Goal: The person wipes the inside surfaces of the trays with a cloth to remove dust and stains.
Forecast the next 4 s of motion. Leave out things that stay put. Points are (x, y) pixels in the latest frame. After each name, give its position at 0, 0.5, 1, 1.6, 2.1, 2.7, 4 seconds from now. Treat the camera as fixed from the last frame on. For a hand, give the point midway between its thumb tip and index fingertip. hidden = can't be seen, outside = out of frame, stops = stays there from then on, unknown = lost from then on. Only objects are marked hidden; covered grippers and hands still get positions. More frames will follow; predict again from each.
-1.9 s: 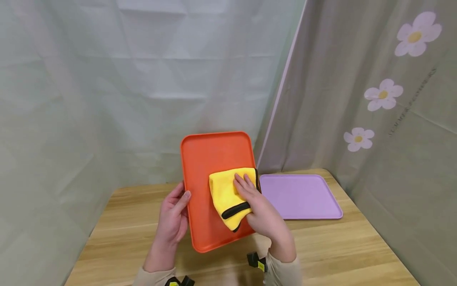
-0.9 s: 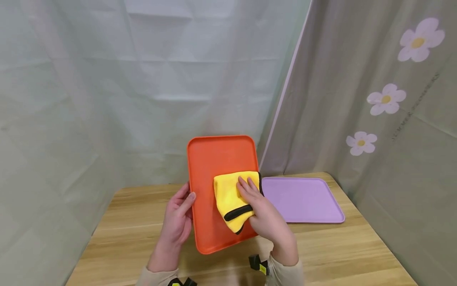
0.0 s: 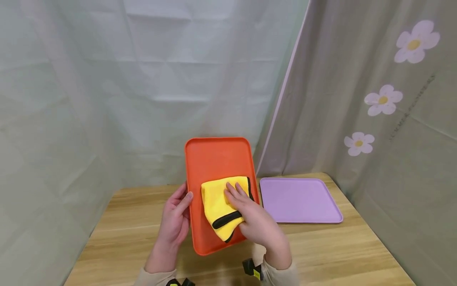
orange tray: (221, 194) (221, 193) (221, 192) (221, 192) (220, 192) (221, 191) (216, 181)
yellow cloth with black trim: (226, 206) (217, 210) (216, 210) (222, 211) (233, 208) (234, 204) (213, 216)
left hand: (185, 185) (183, 185) (183, 184) (183, 183) (181, 184) (182, 181) (176, 180)
right hand: (229, 204) (219, 209) (214, 214) (223, 212) (237, 207) (238, 203) (215, 214)

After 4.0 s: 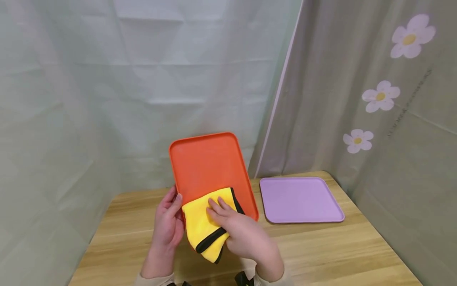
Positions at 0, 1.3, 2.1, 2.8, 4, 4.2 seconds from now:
yellow cloth with black trim: (211, 222) (211, 222) (229, 217) (225, 221) (213, 233) (213, 234)
right hand: (213, 220) (217, 218) (232, 213) (227, 219) (212, 237) (215, 236)

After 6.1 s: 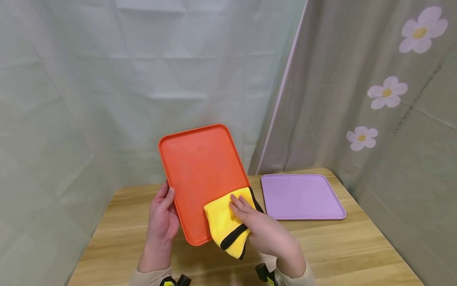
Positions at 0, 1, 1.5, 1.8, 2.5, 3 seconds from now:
yellow cloth with black trim: (231, 220) (220, 229) (217, 231) (215, 231) (216, 229) (232, 225)
right hand: (235, 215) (224, 224) (221, 227) (218, 233) (218, 231) (233, 227)

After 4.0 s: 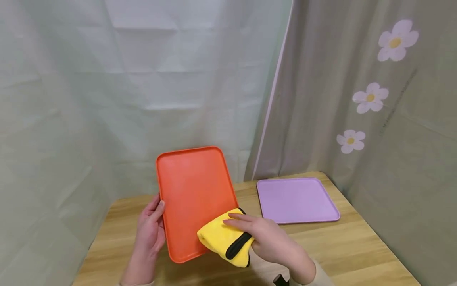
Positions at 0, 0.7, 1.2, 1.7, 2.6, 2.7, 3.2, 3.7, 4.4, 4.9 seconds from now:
orange tray: hidden (192, 230) (181, 244) (184, 251) stops
yellow cloth with black trim: hidden (249, 215) (257, 218) (259, 220) (264, 225) (265, 225) (269, 227) (281, 221) (305, 216) (304, 216)

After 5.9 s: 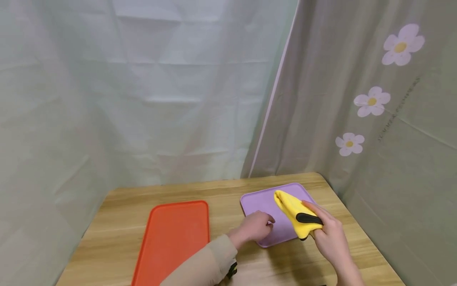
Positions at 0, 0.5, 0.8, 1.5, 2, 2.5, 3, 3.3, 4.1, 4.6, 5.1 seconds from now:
yellow cloth with black trim: (298, 213) (301, 212) (303, 212) (300, 214) (298, 213) (293, 214) (285, 208) (282, 198) (247, 185) stops
purple tray: (281, 212) (280, 212) (282, 213) (281, 226) (280, 233) (275, 234) (260, 230) (251, 223) (247, 210) stops
left hand: (264, 223) (252, 201) (251, 202) (247, 208) (245, 217) (248, 220) (239, 217) (228, 216) (220, 211) (224, 212) (225, 214)
right hand: (303, 214) (305, 213) (307, 212) (303, 215) (302, 213) (296, 214) (288, 208) (283, 199) (245, 190) (239, 189) (241, 189)

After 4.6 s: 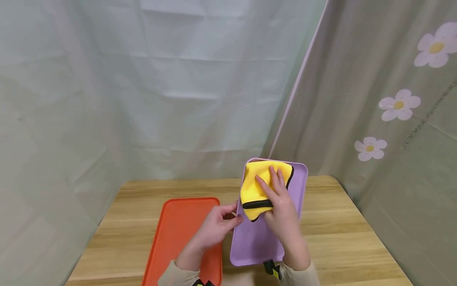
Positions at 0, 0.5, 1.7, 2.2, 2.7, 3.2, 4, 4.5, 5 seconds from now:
yellow cloth with black trim: (264, 188) (265, 188) (286, 186) (287, 186) (286, 184) (285, 185) (268, 190) (266, 190) (271, 189)
right hand: (255, 189) (257, 189) (279, 189) (281, 189) (281, 190) (279, 190) (258, 192) (258, 194) (264, 194)

